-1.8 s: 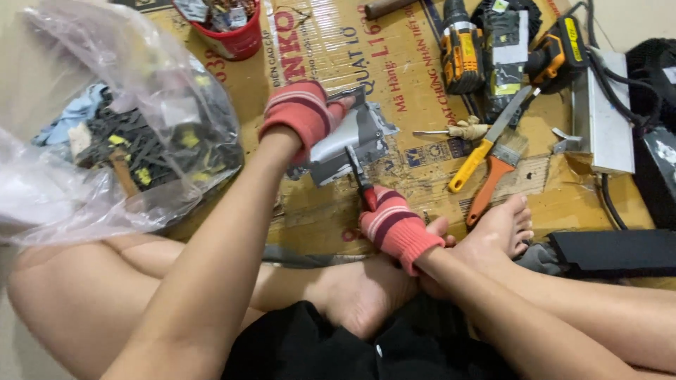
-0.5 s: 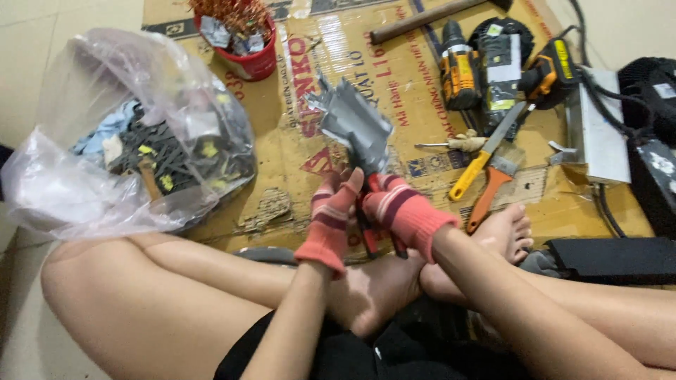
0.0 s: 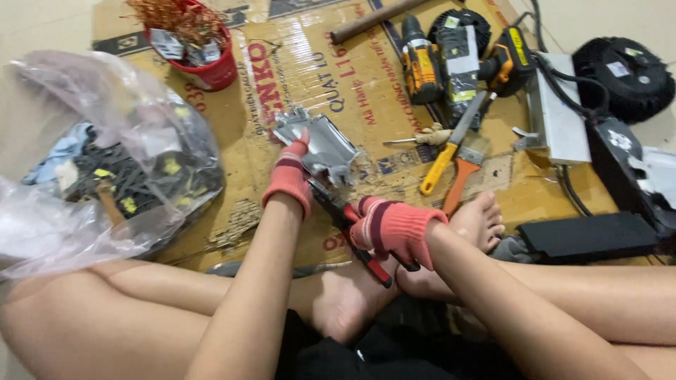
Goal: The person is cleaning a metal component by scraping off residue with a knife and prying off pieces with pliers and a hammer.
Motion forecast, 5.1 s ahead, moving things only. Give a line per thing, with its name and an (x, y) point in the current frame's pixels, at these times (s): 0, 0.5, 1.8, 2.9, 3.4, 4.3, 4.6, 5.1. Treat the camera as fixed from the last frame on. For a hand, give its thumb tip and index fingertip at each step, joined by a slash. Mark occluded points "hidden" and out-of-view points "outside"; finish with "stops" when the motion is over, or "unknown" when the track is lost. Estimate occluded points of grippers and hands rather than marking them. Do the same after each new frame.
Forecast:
gray metal housing: (319, 146) (313, 121) (346, 144) (359, 157) (349, 147) (299, 169) (312, 174) (328, 172)
red and black pliers: (351, 222) (408, 198) (370, 218) (358, 226) (355, 217) (380, 218) (372, 208) (378, 192)
left hand: (304, 126)/(299, 141) (294, 126)/(288, 105) (325, 148)/(320, 123) (360, 120)/(336, 141) (337, 125)/(308, 140) (290, 128)/(261, 158) (306, 130)/(270, 157) (308, 124)/(286, 158)
right hand: (369, 241)/(366, 237) (420, 211)/(415, 184) (387, 240)/(373, 228) (360, 240)/(364, 237) (367, 239)/(364, 229) (381, 236)/(379, 223) (377, 233)/(372, 210) (387, 216)/(370, 191)

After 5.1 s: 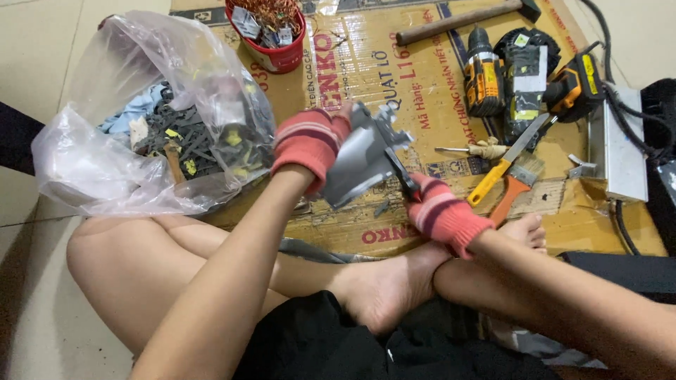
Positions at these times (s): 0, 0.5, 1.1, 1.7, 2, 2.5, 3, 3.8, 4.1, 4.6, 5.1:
gray metal housing: (361, 155) (364, 158) (339, 137) (354, 107) (360, 126) (382, 136) (378, 147) (357, 125) (340, 125) (346, 128) (345, 138)
red and black pliers: (407, 182) (411, 180) (401, 167) (359, 158) (363, 177) (389, 185) (388, 193) (388, 192) (384, 184) (366, 164) (369, 176)
left hand: (350, 104)/(320, 136) (350, 113)/(329, 134) (339, 111)/(320, 131) (344, 141)/(328, 155) (348, 141)/(331, 154) (351, 111)/(330, 129) (370, 108)/(345, 126) (348, 107)/(328, 129) (325, 99)/(310, 126) (328, 99)/(315, 133) (331, 90)/(323, 129)
right hand: (413, 206)/(398, 180) (415, 206)/(406, 195) (417, 200)/(413, 198) (414, 187)/(407, 181) (419, 189)/(416, 183) (401, 209)/(408, 214) (390, 218)/(402, 223) (401, 222)/(398, 228) (420, 213)/(402, 217) (382, 190)/(392, 199) (384, 208)/(395, 209)

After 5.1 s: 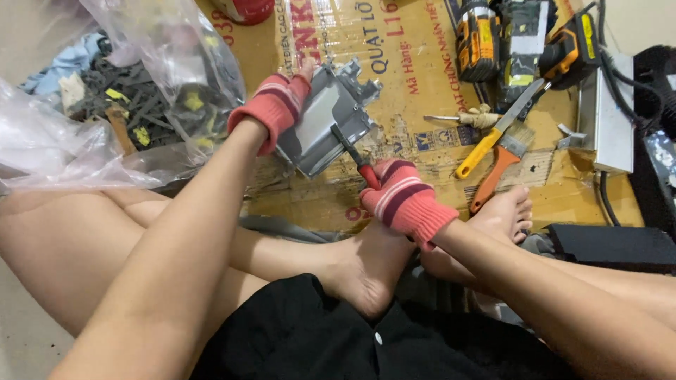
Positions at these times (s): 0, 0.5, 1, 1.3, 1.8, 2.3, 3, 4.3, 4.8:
gray metal housing: (327, 118) (325, 134) (292, 101) (309, 102) (300, 68) (317, 61) stops
red and black pliers: (359, 163) (395, 172) (482, 139) (487, 115) (453, 121) stops
wooden-handled hammer: outside outside outside outside outside outside outside (333, 96) (296, 92)
left hand: (308, 63)/(299, 108) (336, 109)/(311, 117) (269, 97)/(257, 97) (292, 113)/(274, 114) (280, 76)/(261, 80) (278, 106)/(274, 107) (297, 130)/(297, 125) (303, 141)/(305, 148) (304, 145)/(305, 149)
right hand: (368, 194)/(379, 195) (380, 194)/(372, 201) (434, 150)/(430, 154) (460, 136)/(464, 136) (408, 69)/(406, 70) (444, 2)/(440, 18) (445, 14)/(444, 5) (438, 160)/(421, 148) (386, 187)/(387, 151)

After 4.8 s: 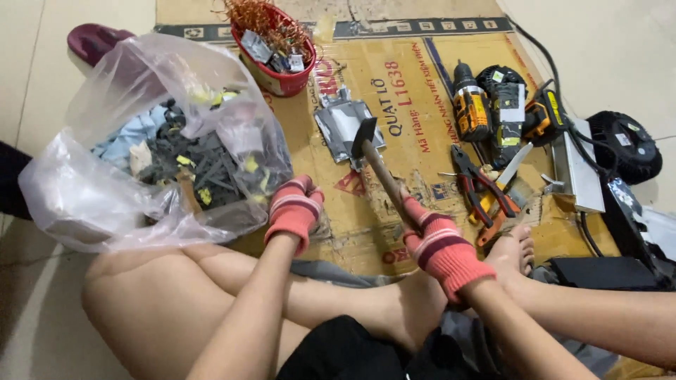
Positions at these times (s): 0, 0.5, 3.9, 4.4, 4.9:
wooden-handled hammer: (384, 177) (378, 165) (402, 166) (424, 139) (427, 152)
right hand: (404, 233)/(401, 200) (392, 207)/(390, 181) (419, 200)/(416, 180) (428, 163)/(439, 135) (520, 197)/(507, 195)

